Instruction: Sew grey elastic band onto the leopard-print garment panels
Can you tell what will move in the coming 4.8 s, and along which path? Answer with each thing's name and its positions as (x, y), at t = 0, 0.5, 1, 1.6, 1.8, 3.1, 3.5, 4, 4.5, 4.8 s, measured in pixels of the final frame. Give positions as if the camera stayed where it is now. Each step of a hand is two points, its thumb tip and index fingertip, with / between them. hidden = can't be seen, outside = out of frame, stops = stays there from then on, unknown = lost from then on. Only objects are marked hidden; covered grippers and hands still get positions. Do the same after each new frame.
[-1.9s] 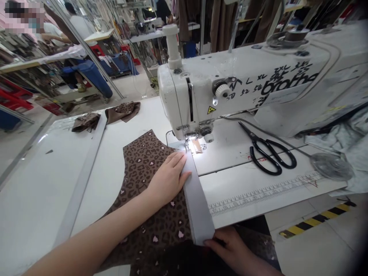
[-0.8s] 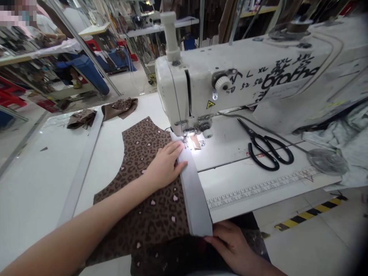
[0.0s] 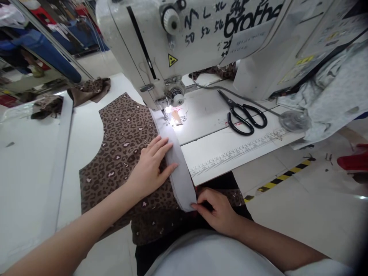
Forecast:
leopard-print garment panel: (124, 157) (120, 169) (115, 145) (113, 143) (118, 156) (119, 158) (123, 165) (124, 164) (124, 166) (118, 163)
grey elastic band: (178, 167) (175, 168) (170, 154) (173, 153) (174, 154) (168, 150) (178, 166) (178, 166) (180, 169) (180, 173)
left hand: (175, 164)/(174, 145) (174, 178)/(178, 161) (168, 148)/(167, 132) (167, 158)/(168, 135) (176, 199)/(189, 177) (157, 205)/(161, 207) (195, 227)/(202, 221) (197, 233)/(205, 226) (199, 237)/(209, 234) (177, 193)/(182, 191)
right hand: (196, 205)/(197, 208) (196, 214)/(190, 219) (183, 163)/(177, 169) (196, 161)/(179, 156) (218, 194)/(207, 193) (191, 202)/(188, 195) (205, 227)/(207, 232) (207, 227)/(210, 238) (218, 229)/(209, 227) (213, 232)/(207, 237)

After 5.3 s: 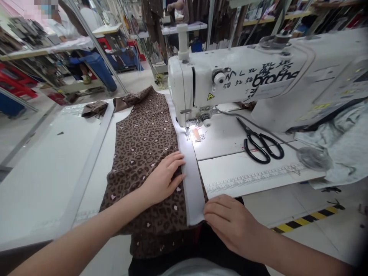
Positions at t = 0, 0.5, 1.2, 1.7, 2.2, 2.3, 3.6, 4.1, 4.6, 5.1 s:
leopard-print garment panel: (145, 150) (147, 136) (144, 120) (144, 118) (144, 175) (140, 187) (133, 174) (135, 171) stops
grey elastic band: (190, 165) (184, 143) (174, 118) (173, 113) (142, 138) (135, 144) (129, 143) stops
left hand: (183, 173)/(187, 163) (181, 171)/(188, 165) (180, 144)/(187, 140) (176, 137)/(182, 135) (143, 169)/(123, 179) (149, 165)/(140, 165) (189, 157)/(190, 141) stops
right hand: (212, 218)/(204, 225) (198, 173)/(195, 178) (193, 145)/(189, 145) (194, 144)/(191, 142) (190, 165)/(186, 146) (186, 181)/(179, 156) (193, 151)/(189, 141) (193, 152)/(188, 141) (193, 153)/(189, 139) (195, 152)/(191, 138)

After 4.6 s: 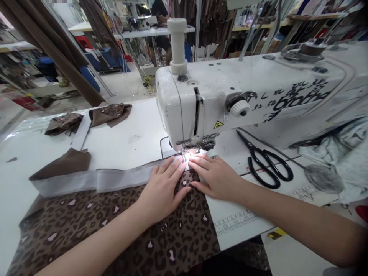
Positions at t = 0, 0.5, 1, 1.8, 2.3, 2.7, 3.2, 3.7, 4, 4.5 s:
leopard-print garment panel: (118, 219) (118, 219) (117, 228) (122, 228) (133, 221) (125, 232) (131, 233) outside outside outside
grey elastic band: (106, 180) (107, 180) (108, 180) (107, 172) (103, 173) (107, 186) (89, 199) outside outside outside
black scissors: (263, 159) (263, 159) (263, 159) (263, 159) (264, 160) (283, 204) outside outside outside outside
left hand: (188, 187)/(188, 165) (189, 186)/(188, 164) (187, 189)/(190, 170) (184, 175)/(185, 159) (169, 145)/(171, 143) (175, 161)/(169, 162) (176, 158)/(170, 162) outside outside outside
right hand: (193, 182)/(187, 163) (196, 181)/(189, 162) (198, 189)/(189, 169) (207, 175)/(200, 161) (275, 176)/(274, 165) (273, 203)/(278, 202) outside outside outside outside

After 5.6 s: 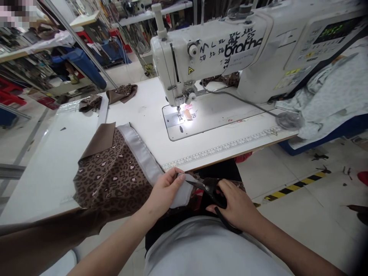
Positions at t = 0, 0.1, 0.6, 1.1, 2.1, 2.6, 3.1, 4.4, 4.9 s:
leopard-print garment panel: (115, 175) (115, 174) (118, 173) (127, 172) (104, 181) (157, 208) (155, 207) hidden hidden
grey elastic band: (147, 163) (148, 163) (150, 165) (137, 142) (144, 164) (176, 180) (182, 191) hidden hidden
black scissors: (213, 193) (213, 195) (221, 202) (227, 122) (236, 110) stops
leopard-print garment panel: hidden hidden hidden hidden hidden hidden hidden (162, 219) (151, 224)
left hand: (189, 174)/(184, 177) (191, 176)/(185, 179) (194, 179)/(189, 183) (178, 139)/(177, 139) (198, 197)/(198, 195) (180, 179)/(187, 173) (196, 223)/(193, 227) (154, 184)/(154, 181) (114, 218)/(112, 224)
right hand: (208, 204)/(218, 196) (208, 206)/(220, 200) (212, 207)/(227, 208) (227, 133)/(231, 125) (198, 198)/(201, 188) (192, 183)/(193, 190) (192, 179)/(205, 191) (171, 187)/(168, 182) (192, 214)/(192, 203)

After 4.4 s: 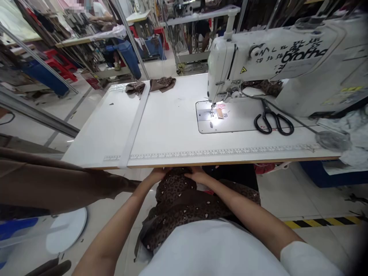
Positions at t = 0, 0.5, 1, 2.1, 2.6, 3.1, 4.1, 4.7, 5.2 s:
leopard-print garment panel: (177, 198) (185, 187) (180, 154) (188, 141) stops
grey elastic band: hidden hidden hidden (229, 184) (230, 179) (220, 174) (219, 154) (212, 155) (211, 150)
left hand: (174, 167)/(173, 165) (146, 179)/(143, 184) (192, 126)/(192, 112) (244, 198)/(265, 193) (228, 180)/(229, 197) (222, 163)/(219, 166) (215, 116)/(212, 119) (208, 117)/(207, 121) (207, 115)/(206, 118)
right hand: (187, 175)/(185, 170) (217, 193)/(216, 186) (211, 203)/(207, 194) (240, 188)/(240, 185) (238, 185)/(249, 188) (212, 198)/(209, 200) (225, 177)/(228, 184) (217, 185)/(218, 191) (215, 178)/(216, 186)

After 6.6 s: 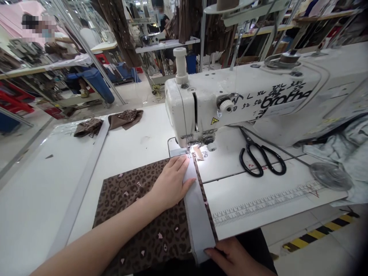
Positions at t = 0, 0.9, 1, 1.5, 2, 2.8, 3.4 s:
leopard-print garment panel: (151, 219) (154, 210) (156, 206) (161, 208) (157, 203) (159, 205) (150, 220)
grey elastic band: (198, 209) (198, 203) (197, 201) (198, 203) (198, 202) (199, 205) (199, 217)
left hand: (194, 177)/(192, 159) (184, 177)/(181, 157) (174, 189)/(169, 167) unknown
right hand: (207, 250)/(209, 262) (216, 263)/(215, 270) (220, 267)/(219, 275) outside outside outside outside

